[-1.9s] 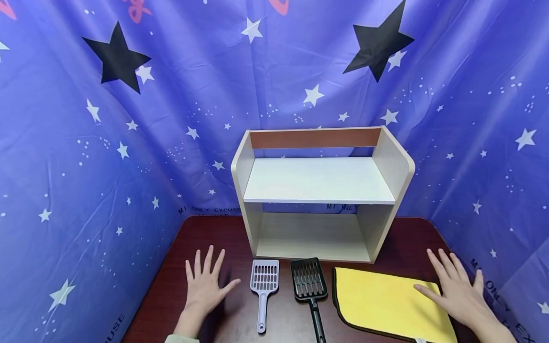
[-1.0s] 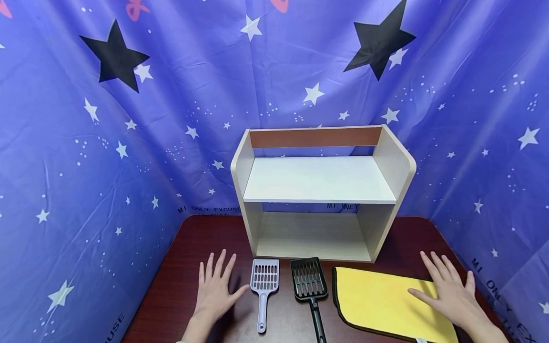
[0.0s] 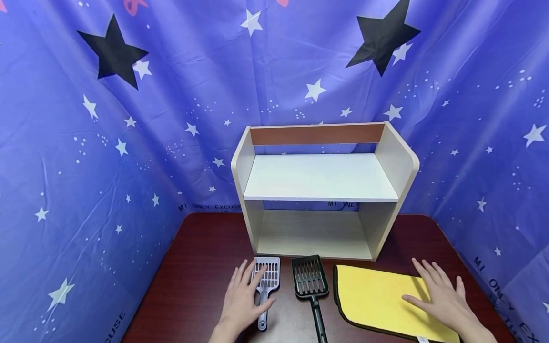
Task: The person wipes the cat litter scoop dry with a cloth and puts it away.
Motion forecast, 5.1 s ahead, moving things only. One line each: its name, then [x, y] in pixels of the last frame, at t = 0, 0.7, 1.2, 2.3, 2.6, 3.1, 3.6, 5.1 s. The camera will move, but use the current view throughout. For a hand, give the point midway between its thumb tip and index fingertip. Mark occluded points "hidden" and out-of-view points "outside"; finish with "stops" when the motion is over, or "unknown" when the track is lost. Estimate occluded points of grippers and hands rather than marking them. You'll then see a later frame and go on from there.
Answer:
left hand: [274, 285] [300, 301] [310, 308] [313, 315] [316, 319] [322, 323] [327, 322] [311, 315]
right hand: [415, 278] [412, 281] [410, 282] [401, 283] [398, 284] [394, 285] [393, 286] [399, 279]

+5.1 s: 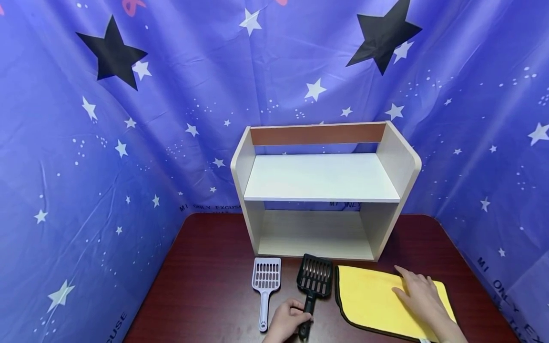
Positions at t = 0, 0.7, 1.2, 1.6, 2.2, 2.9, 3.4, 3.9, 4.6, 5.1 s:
yellow cloth with black trim: [395, 303] [395, 304] [396, 304] [396, 304] [396, 304] [395, 303] [389, 297] [386, 288] [382, 293] [385, 304]
left hand: [312, 316] [312, 316] [311, 314] [310, 314] [310, 315] [309, 315] [309, 315] [306, 314] [304, 314] [302, 309]
right hand: [401, 280] [402, 285] [404, 287] [405, 288] [406, 289] [406, 288] [401, 283] [401, 274] [400, 269] [391, 273]

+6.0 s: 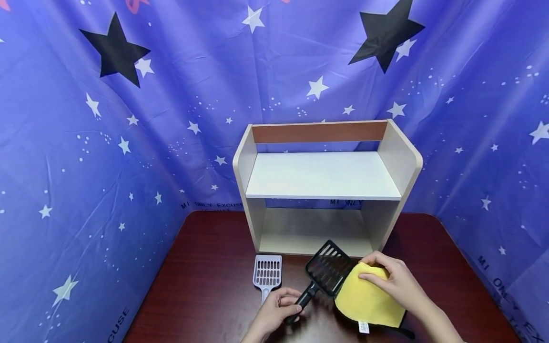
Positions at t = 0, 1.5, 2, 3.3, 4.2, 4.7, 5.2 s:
yellow cloth with black trim: [371, 297] [357, 295] [357, 297] [351, 293] [348, 288] [350, 285] [352, 281]
right hand: [365, 273] [346, 270] [343, 269] [345, 267] [348, 260] [355, 258] [358, 254]

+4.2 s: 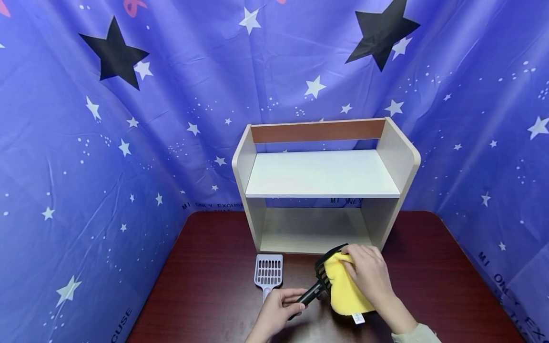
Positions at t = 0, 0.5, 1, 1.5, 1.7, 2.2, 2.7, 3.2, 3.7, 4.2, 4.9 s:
black cat litter scoop: [327, 274] [326, 275] [321, 274] [322, 271] [322, 270] [325, 270] [324, 269] [322, 269] [318, 270] [312, 272] [317, 277]
yellow cloth with black trim: [348, 286] [350, 282] [351, 278] [345, 280] [342, 279] [342, 279] [343, 277] [346, 275] [350, 270] [358, 257] [336, 254]
left hand: [311, 302] [309, 302] [302, 300] [303, 296] [304, 296] [306, 295] [305, 295] [303, 295] [297, 294] [288, 292] [291, 287]
right hand: [348, 258] [355, 256] [357, 252] [348, 259] [344, 261] [344, 256] [350, 253] [354, 252] [361, 249] [371, 238] [342, 253]

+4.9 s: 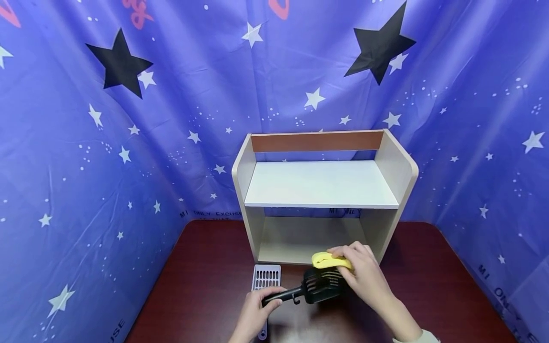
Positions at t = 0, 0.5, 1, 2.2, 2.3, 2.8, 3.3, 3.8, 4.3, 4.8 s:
black cat litter scoop: [316, 288] [314, 284] [311, 280] [312, 277] [310, 275] [304, 271] [301, 261] [304, 258] [308, 258] [309, 260]
yellow cloth with black trim: [335, 264] [325, 265] [354, 281] [349, 278] [350, 278] [355, 283] [352, 294] [336, 294] [333, 287] [342, 281]
left hand: [289, 298] [286, 293] [283, 292] [281, 291] [279, 290] [276, 287] [272, 280] [276, 280] [283, 285] [285, 288]
right hand: [341, 263] [333, 269] [351, 265] [342, 264] [345, 263] [356, 265] [355, 274] [338, 280] [338, 272] [351, 262]

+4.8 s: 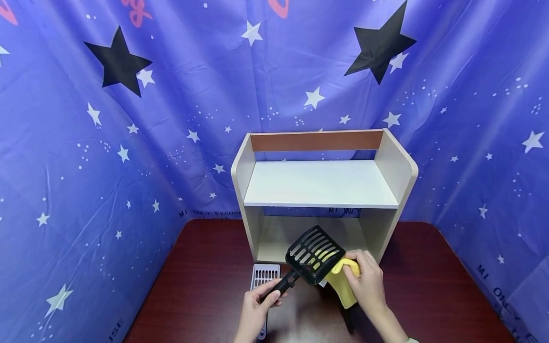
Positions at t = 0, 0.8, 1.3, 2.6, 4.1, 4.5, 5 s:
black cat litter scoop: [308, 260] [305, 252] [310, 260] [300, 264] [310, 284] [308, 281] [303, 280]
yellow cloth with black trim: [341, 281] [332, 289] [328, 293] [350, 279] [318, 258] [339, 273] [349, 280]
right hand: [350, 262] [332, 267] [324, 273] [352, 258] [323, 264] [333, 262] [342, 261]

